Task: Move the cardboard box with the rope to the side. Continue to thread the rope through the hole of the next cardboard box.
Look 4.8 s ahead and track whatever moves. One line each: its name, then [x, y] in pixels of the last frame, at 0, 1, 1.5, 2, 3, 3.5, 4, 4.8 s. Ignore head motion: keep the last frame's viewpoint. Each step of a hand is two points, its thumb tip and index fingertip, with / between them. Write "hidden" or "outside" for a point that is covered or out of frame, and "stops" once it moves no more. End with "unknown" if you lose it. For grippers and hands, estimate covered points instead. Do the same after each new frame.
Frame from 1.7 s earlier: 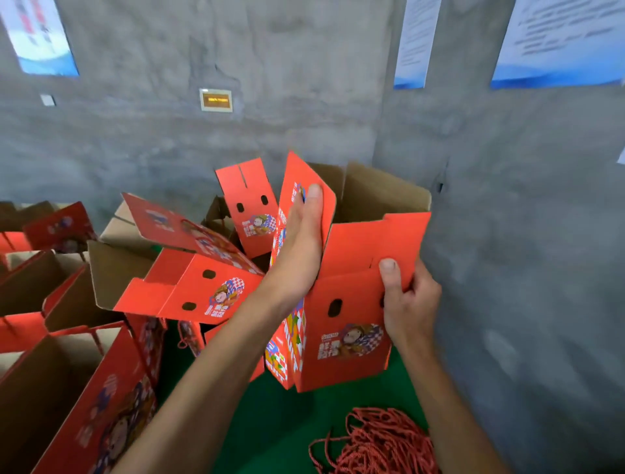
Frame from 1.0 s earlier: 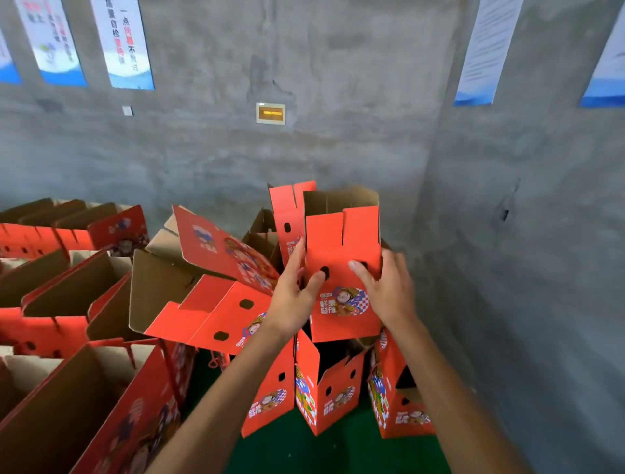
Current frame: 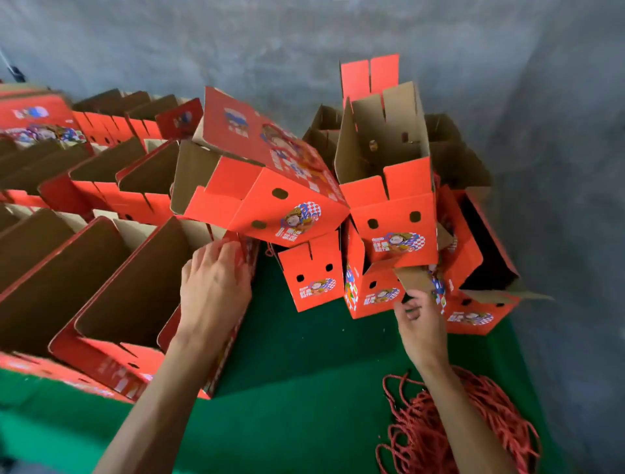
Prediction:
red cardboard box: [161, 303] [231, 369] [258, 373] [274, 371] [282, 375] [275, 371] [269, 367] [273, 358]
red rope handle: hidden [357, 353] [361, 357] [396, 416] [401, 411] [379, 383] [361, 359] [357, 380]
left hand: [242, 269]/[239, 253] [280, 352]/[284, 333] [333, 319]/[331, 323] [311, 340]/[315, 333] [335, 323]/[327, 335] unknown
right hand: [396, 301]/[406, 294] [355, 359]/[356, 375] [360, 357]/[361, 360] [341, 405]/[345, 407] [325, 352]/[320, 356] [328, 344]/[329, 329] [372, 364]/[372, 394] [333, 429]/[336, 401]

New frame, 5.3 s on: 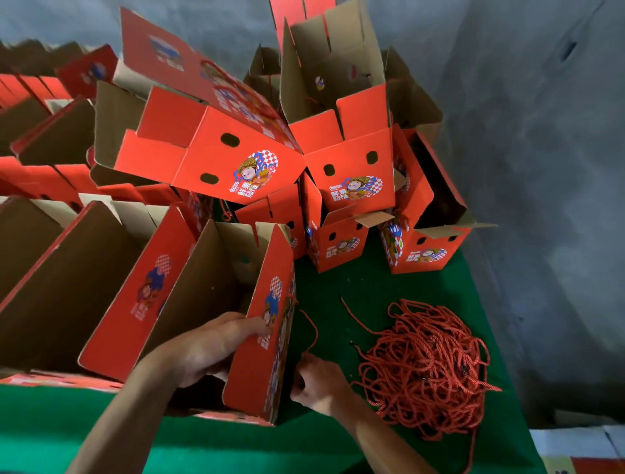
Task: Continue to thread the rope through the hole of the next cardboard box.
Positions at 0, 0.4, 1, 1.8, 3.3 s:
red cardboard box: [225, 323] [222, 317] [228, 313] [235, 308] [288, 300]
red rope handle: [313, 330] [289, 335] [292, 322] [302, 303] [247, 289]
left hand: [276, 329]/[266, 326] [266, 299]/[270, 307] [261, 294]/[266, 304] [288, 324]/[286, 332] [279, 305]/[276, 297]
right hand: [290, 381]/[297, 375] [286, 340]/[286, 334] [288, 342]/[286, 340] [291, 331]/[287, 337] [385, 321]/[382, 321]

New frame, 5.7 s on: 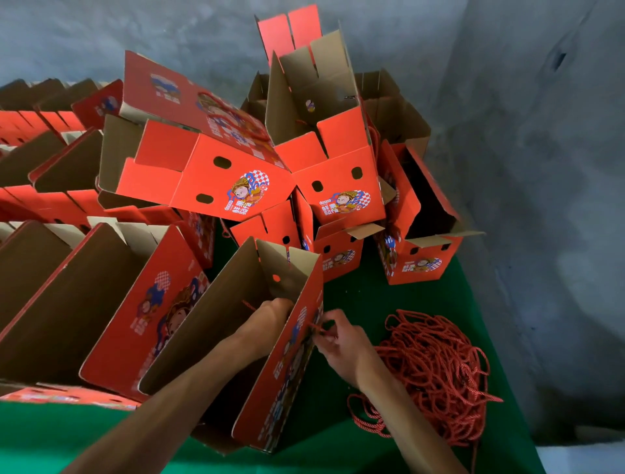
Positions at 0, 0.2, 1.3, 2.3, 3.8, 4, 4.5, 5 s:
red cardboard box: [249, 344] [248, 343] [237, 324] [236, 323] [433, 311] [424, 303] [424, 251] [426, 226]
red rope handle: [322, 331] [335, 334] [314, 371] [303, 332] hidden hidden hidden hidden
left hand: [286, 319]/[289, 323] [292, 299]/[292, 315] [277, 308]/[276, 318] [254, 285]/[280, 330] [494, 308]/[482, 324] [498, 262]/[489, 290] [485, 267]/[492, 283] [339, 252]/[342, 243]
right hand: [315, 330]/[320, 325] [355, 343]/[350, 364] [331, 437]/[339, 434] [290, 359]/[289, 368] [488, 349]/[465, 325] [420, 364]/[473, 309] [421, 297]/[461, 264] [422, 273]/[422, 288]

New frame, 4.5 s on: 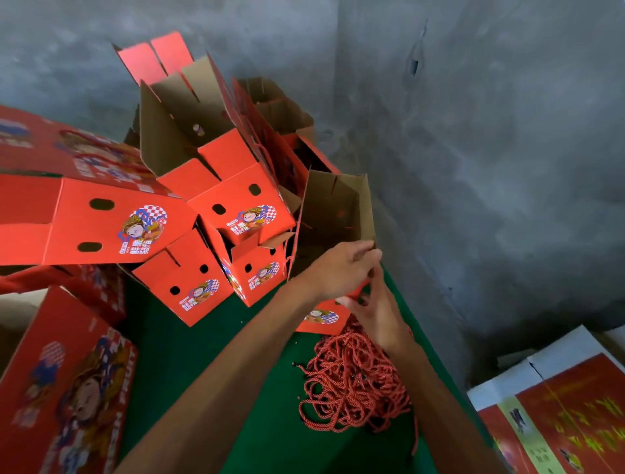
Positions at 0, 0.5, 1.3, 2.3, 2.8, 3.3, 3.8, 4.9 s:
red cardboard box: [330, 249] [333, 225] stops
red cardboard box: [59, 381] [59, 381] outside [141, 401] [158, 395] [165, 388] [156, 384] [140, 372]
red rope handle: hidden hidden hidden [298, 330] [268, 371] [290, 330] [272, 325] [268, 370]
left hand: [377, 252]/[386, 264] [250, 270]/[253, 260] [33, 361]/[26, 375] [218, 353]/[231, 334] [224, 343]/[222, 359] [236, 347]/[228, 342] [213, 295]/[230, 323] [211, 370]/[206, 373]
right hand: [337, 292]/[364, 253] [339, 269]/[342, 282] [278, 374]/[295, 368] [246, 343]/[241, 344] [243, 346]/[248, 343] [241, 341]/[244, 345] [283, 320]/[281, 333] [295, 404]/[292, 400]

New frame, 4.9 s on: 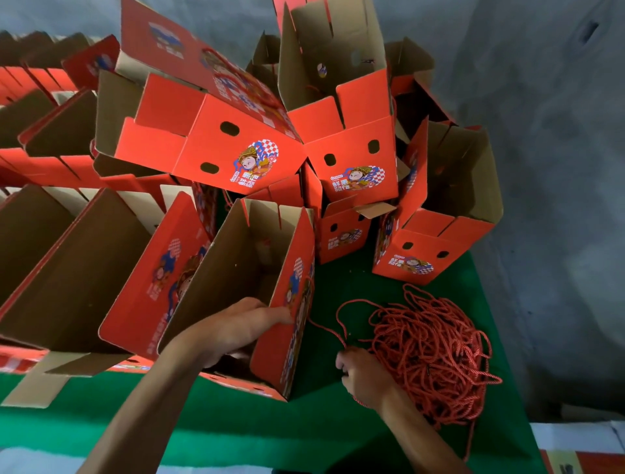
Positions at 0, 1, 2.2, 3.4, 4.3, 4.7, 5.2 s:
red cardboard box: [246, 298] [253, 298] [254, 299] [247, 300] [234, 292] [232, 288] [250, 296]
red rope handle: [328, 330] [318, 311] [316, 329] [315, 300] [306, 320] [309, 316] [313, 312]
left hand: [297, 317]/[284, 315] [280, 289]/[287, 310] [293, 335]/[293, 323] [304, 330]/[301, 330] [290, 327]/[295, 343] [299, 319]/[299, 343] [259, 295]/[268, 297]
right hand: [347, 370]/[345, 366] [300, 346]/[297, 343] [329, 319]/[335, 322] [305, 324]/[311, 332] [315, 327]/[311, 330] [312, 329]/[309, 331] [306, 344]/[307, 356]

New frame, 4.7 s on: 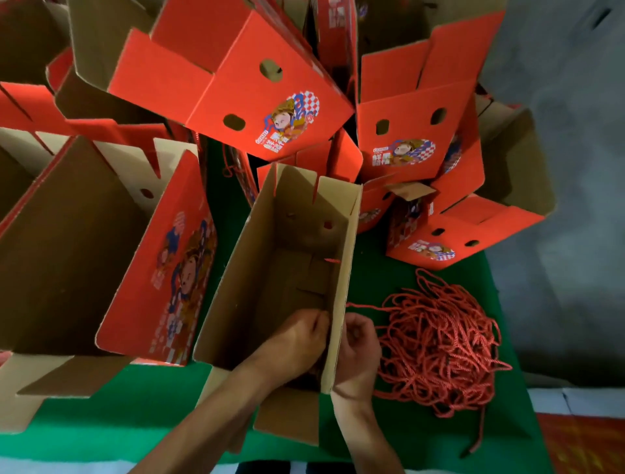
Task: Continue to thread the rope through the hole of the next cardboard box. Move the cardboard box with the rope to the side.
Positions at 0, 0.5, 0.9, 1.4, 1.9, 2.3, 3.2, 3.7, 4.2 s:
red cardboard box: [283, 288] [280, 287] [288, 305] [332, 293] [290, 332] [279, 324] [273, 323] [268, 323] [265, 323]
red rope handle: hidden hidden hidden hidden hidden hidden [346, 315] [364, 320] [397, 325]
left hand: [329, 313]/[331, 339] [300, 290]/[310, 293] [205, 282]/[247, 266] [340, 311]/[332, 289] [382, 284]/[377, 290] [363, 273]/[357, 283] [344, 276]/[338, 292] [321, 278]/[316, 294] [325, 274]/[321, 294]
right hand: [340, 322]/[338, 325] [323, 333]/[324, 346] [339, 330]/[339, 350] [444, 328]/[465, 309] [411, 328]/[412, 316] [374, 316]/[378, 310] [336, 353]/[337, 359] [330, 331]/[325, 338] [333, 306]/[332, 308]

